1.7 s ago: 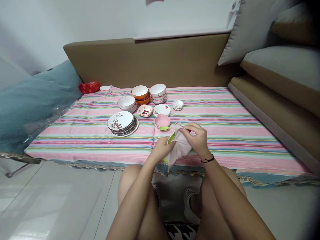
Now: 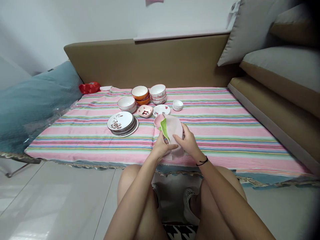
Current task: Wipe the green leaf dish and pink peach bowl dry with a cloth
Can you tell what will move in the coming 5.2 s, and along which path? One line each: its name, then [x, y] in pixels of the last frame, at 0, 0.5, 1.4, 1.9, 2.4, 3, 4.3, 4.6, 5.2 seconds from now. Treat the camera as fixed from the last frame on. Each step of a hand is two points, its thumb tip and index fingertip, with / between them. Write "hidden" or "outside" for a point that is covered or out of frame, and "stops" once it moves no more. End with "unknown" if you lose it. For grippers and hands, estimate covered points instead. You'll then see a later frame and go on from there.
green leaf dish: [166, 131] [169, 133] [172, 134] [174, 134] [172, 135] [173, 135] [174, 135] [176, 131] [174, 130]
pale pink cloth: [174, 133] [177, 136] [180, 139] [180, 144] [177, 145] [179, 146] [181, 143] [178, 142] [176, 141]
left hand: [179, 146]/[172, 129] [179, 150]/[177, 133] [182, 153]/[180, 134] [179, 147]/[178, 130] [171, 141]/[170, 129] [174, 137]/[173, 132] [180, 145]/[172, 127] [175, 140]/[167, 126] [168, 133]/[167, 134]
right hand: [174, 135]/[177, 123] [183, 126]/[178, 122] [183, 127]/[182, 120] [185, 127]/[182, 124] [184, 127]/[182, 130] [184, 127]/[181, 126] [183, 129]/[183, 128] [185, 127]/[186, 128] [185, 125]/[185, 129]

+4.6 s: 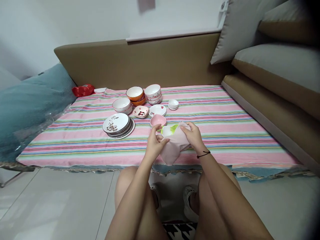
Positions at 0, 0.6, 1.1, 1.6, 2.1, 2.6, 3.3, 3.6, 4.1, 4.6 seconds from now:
pale pink cloth: [174, 141] [173, 141] [174, 138] [172, 139] [175, 139] [176, 137] [175, 132] [168, 127] [177, 130] [174, 135]
left hand: [171, 139]/[163, 126] [163, 133]/[163, 134] [159, 131]/[158, 133] [158, 131]/[157, 134] [169, 135]/[166, 127] [175, 145]/[171, 127] [173, 138]/[163, 126] [167, 132]/[154, 123] [175, 134]/[170, 127] [167, 132]/[162, 137]
right hand: [181, 127]/[182, 127] [180, 125]/[181, 129] [185, 123]/[179, 127] [181, 125]/[177, 127] [184, 123]/[181, 127] [183, 123]/[180, 125] [188, 119]/[179, 121] [186, 123]/[183, 124] [183, 126]/[183, 128] [181, 129]/[181, 132]

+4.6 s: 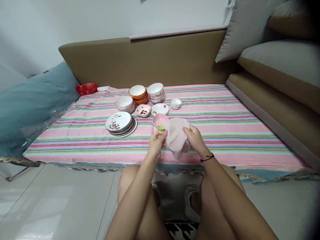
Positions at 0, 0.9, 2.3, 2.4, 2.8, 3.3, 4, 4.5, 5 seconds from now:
pale pink cloth: [177, 134] [177, 133] [174, 141] [174, 141] [175, 140] [176, 141] [172, 139] [161, 131] [166, 133]
left hand: [170, 131]/[164, 136] [165, 127]/[162, 134] [161, 126]/[174, 128] [162, 126]/[174, 128] unknown
right hand: [184, 128]/[184, 132] [187, 122]/[184, 119] [181, 126]/[179, 125] [183, 125]/[179, 125] [188, 122]/[178, 124] [188, 123]/[177, 122] [187, 123]/[180, 121] [166, 143]/[170, 145] [177, 141]/[177, 143]

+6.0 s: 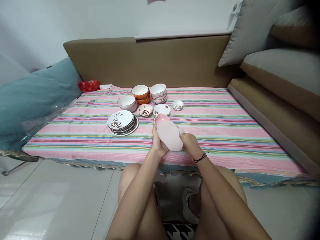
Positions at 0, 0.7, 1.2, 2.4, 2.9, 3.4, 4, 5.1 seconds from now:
pale pink cloth: [170, 135] [167, 134] [168, 135] [169, 134] [166, 132] [167, 132] [165, 131] [174, 141]
left hand: [155, 126]/[171, 127] [152, 126]/[164, 124] [154, 126]/[168, 126] [155, 126]/[167, 126] [153, 125]/[165, 126] [154, 126]/[164, 129] unknown
right hand: [179, 142]/[179, 141] [182, 135]/[179, 132] [173, 134]/[174, 121] [170, 135]/[177, 120] [169, 140]/[164, 134] [169, 141]/[163, 138] [166, 146]/[170, 152] [180, 135]/[175, 130]

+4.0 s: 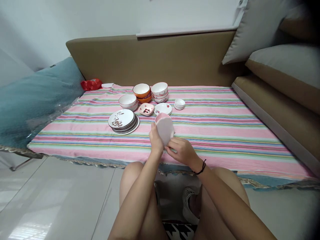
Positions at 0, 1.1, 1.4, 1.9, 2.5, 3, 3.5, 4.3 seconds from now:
pale pink cloth: [166, 131] [175, 140] [171, 134] [173, 132] [177, 136] [180, 133] [177, 138] [175, 135]
right hand: [166, 146]/[170, 152] [181, 135]/[176, 130] [182, 130]/[184, 120] [179, 131]/[178, 125] [181, 130]/[182, 134] [181, 130]/[182, 130] [183, 128]/[188, 137] [186, 127]/[185, 131]

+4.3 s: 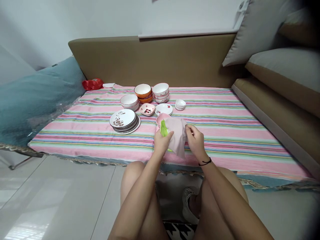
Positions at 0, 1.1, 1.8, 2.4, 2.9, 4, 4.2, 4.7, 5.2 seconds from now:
green leaf dish: [166, 133] [173, 135] [174, 135] [174, 135] [171, 130] [173, 135] [174, 136] [173, 150] [172, 145]
pale pink cloth: [177, 135] [182, 143] [182, 145] [182, 147] [179, 146] [181, 145] [183, 147] stops
left hand: [173, 132]/[169, 131] [177, 134]/[176, 133] [176, 133]/[178, 137] [177, 132]/[176, 139] [165, 126]/[167, 134] [171, 128]/[171, 139] [173, 129]/[171, 140] [178, 132]/[174, 143] [175, 130]/[170, 142]
right hand: [187, 128]/[186, 131] [183, 129]/[185, 131] [183, 128]/[189, 137] [186, 127]/[191, 137] [181, 129]/[189, 138] [184, 129]/[189, 136] [184, 129]/[184, 132] [183, 130]/[185, 137] [181, 130]/[190, 139]

